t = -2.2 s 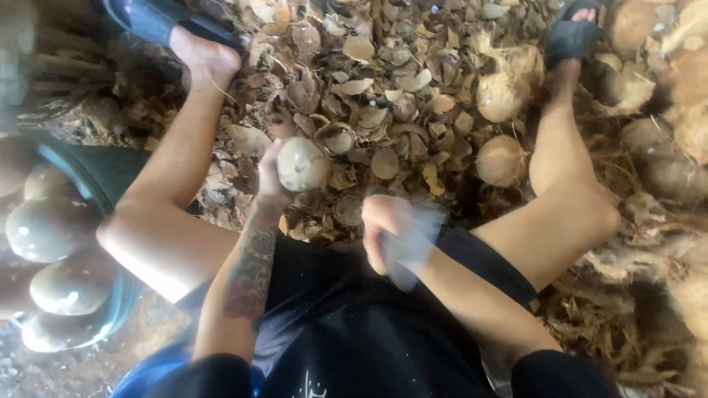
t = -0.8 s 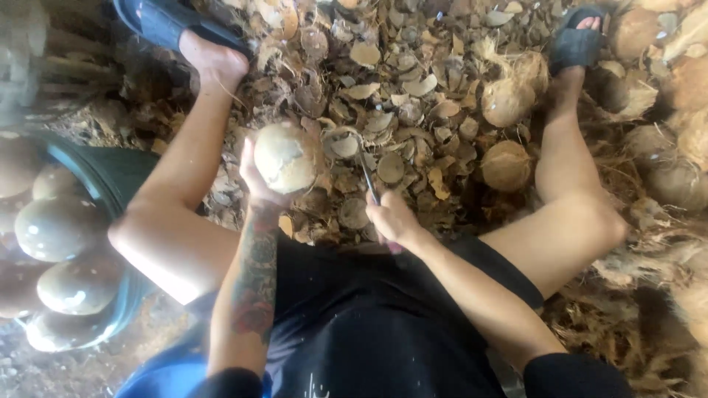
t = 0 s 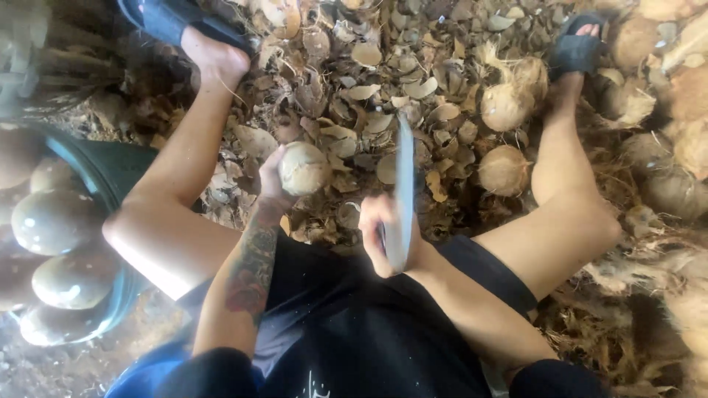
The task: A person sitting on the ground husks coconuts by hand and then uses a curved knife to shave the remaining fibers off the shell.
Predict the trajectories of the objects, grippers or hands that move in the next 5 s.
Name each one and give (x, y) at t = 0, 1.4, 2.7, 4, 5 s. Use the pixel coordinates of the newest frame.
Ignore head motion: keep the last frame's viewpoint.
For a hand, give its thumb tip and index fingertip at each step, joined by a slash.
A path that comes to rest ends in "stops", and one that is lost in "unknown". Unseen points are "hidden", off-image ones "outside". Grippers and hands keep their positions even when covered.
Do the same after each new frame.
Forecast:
pale shelled coconut: (303, 169) (295, 164) (300, 166) (294, 155) (294, 170)
curved knife: (400, 201) (342, 189) (331, 188) (332, 181) (435, 202)
left hand: (280, 145)/(298, 141) (275, 148)/(292, 133) (281, 142)/(291, 138) (272, 146)/(285, 131) (272, 148)/(289, 145)
right hand: (362, 222)/(364, 228) (354, 221)/(361, 220) (335, 223)/(342, 227) (343, 219)/(352, 227) (359, 226)/(350, 225)

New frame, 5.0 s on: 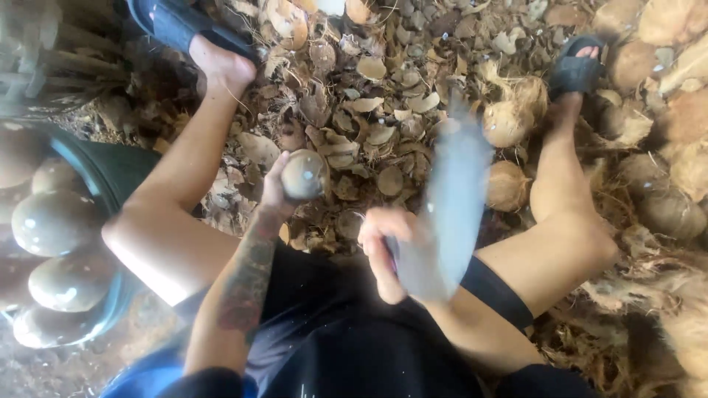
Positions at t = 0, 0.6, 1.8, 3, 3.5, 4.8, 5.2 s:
pale shelled coconut: (303, 175) (305, 171) (302, 180) (297, 166) (296, 162) (334, 173) (337, 173)
curved knife: (445, 216) (447, 219) (378, 178) (350, 189) (336, 194) (337, 188) (341, 177)
left hand: (283, 152)/(300, 150) (284, 149)/(300, 144) (264, 155)/(304, 147) (262, 150)/(284, 141) (263, 157)/(285, 145) (324, 169)/(324, 149) (326, 164)/(328, 152)
right hand: (368, 235)/(359, 234) (370, 237)/(366, 244) (374, 215)/(371, 226) (352, 228)/(352, 221) (341, 226)/(344, 225) (334, 213)/(351, 202) (340, 197)/(360, 194)

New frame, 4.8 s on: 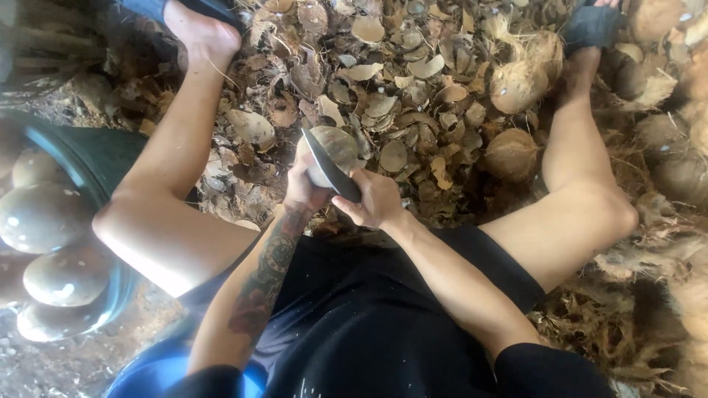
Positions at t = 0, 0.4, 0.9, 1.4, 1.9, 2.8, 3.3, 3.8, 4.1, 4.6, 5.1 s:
pale shelled coconut: (330, 156) (333, 155) (341, 158) (349, 165) (318, 169) (341, 170) (312, 175) (323, 169) (310, 167) (322, 162) (336, 152)
curved knife: (334, 171) (338, 159) (344, 159) (365, 162) (498, 103) (355, 170) (479, 101) (338, 158) (363, 131) (337, 143) (353, 116)
left hand: (318, 152)/(318, 129) (320, 146)/(322, 133) (323, 142)/(334, 135) (332, 145)/(344, 137) (296, 153)/(321, 140) (347, 174)/(340, 144) (279, 157)/(310, 140) (337, 175)/(319, 142) (286, 143)/(316, 133) (313, 145)/(311, 132) (328, 143)/(324, 126)
right hand: (332, 198)/(349, 185) (338, 181)/(358, 176) (341, 179)/(364, 168) (367, 183)/(387, 157) (482, 115)/(479, 131) (361, 191)/(376, 177) (470, 115)/(458, 141) (347, 179)/(358, 190) (370, 151)/(362, 147) (335, 158)/(327, 137) (354, 132)/(344, 127)

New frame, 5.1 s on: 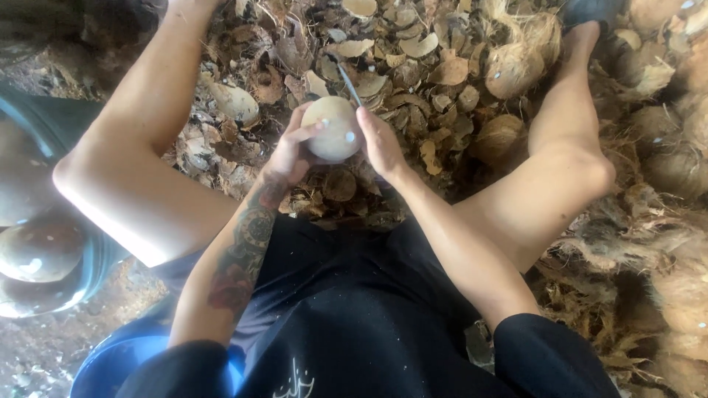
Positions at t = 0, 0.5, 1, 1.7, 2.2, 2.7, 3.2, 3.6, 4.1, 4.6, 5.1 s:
pale shelled coconut: (332, 128) (317, 134) (317, 136) (314, 135) (323, 142) (335, 151) (338, 151) (340, 153) (342, 154) (322, 158) (319, 147)
curved knife: (352, 91) (339, 108) (328, 131) (363, 90) (329, 146) (372, 108) (343, 161) (350, 160) (364, 160) (520, 86) (349, 151)
left hand: (325, 118)/(321, 102) (312, 119)/(313, 106) (304, 124)/(318, 102) (286, 149)/(311, 111) (332, 162)/(325, 115) (346, 175)/(337, 129) (358, 177)/(344, 125) (361, 176)/(351, 128) (359, 176)/(349, 128) (313, 189)/(324, 125) (314, 143)/(318, 115)
right hand: (352, 105)/(342, 103) (339, 131)/(336, 106) (332, 156)/(336, 102) (368, 122)/(368, 74) (334, 166)/(326, 121) (380, 136)/(369, 105) (354, 186)/(337, 141) (361, 181)/(351, 118) (372, 183)/(366, 124) (513, 86)/(486, 101) (350, 182)/(363, 164)

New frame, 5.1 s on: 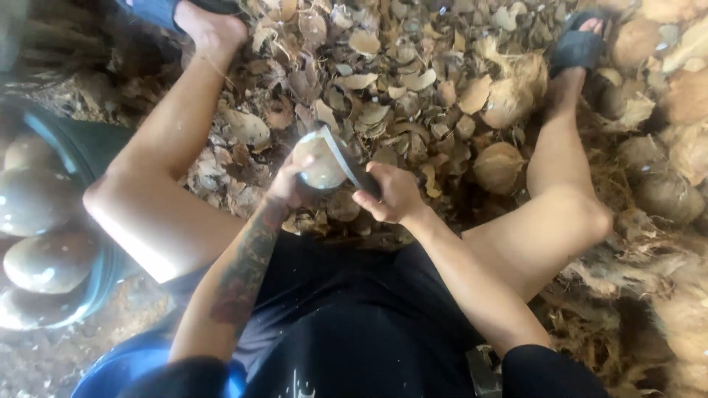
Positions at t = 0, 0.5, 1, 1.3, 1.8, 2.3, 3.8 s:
pale shelled coconut: (322, 160) (331, 163) (288, 154) (315, 154) (329, 160) (339, 161) outside
curved knife: (351, 165) (348, 174) (483, 104) (352, 156) (350, 171) (360, 170) hidden
left hand: (318, 156)/(322, 132) (327, 166)/(328, 135) (249, 151)/(292, 123) (299, 142)/(312, 133) (314, 143)/(328, 138) (320, 142)/(335, 134) outside
right hand: (351, 194)/(364, 178) (351, 195)/(367, 178) (472, 126)/(460, 141) (360, 182)/(376, 190) (349, 192)/(365, 174) (370, 172)/(385, 168) (22, 245)/outside

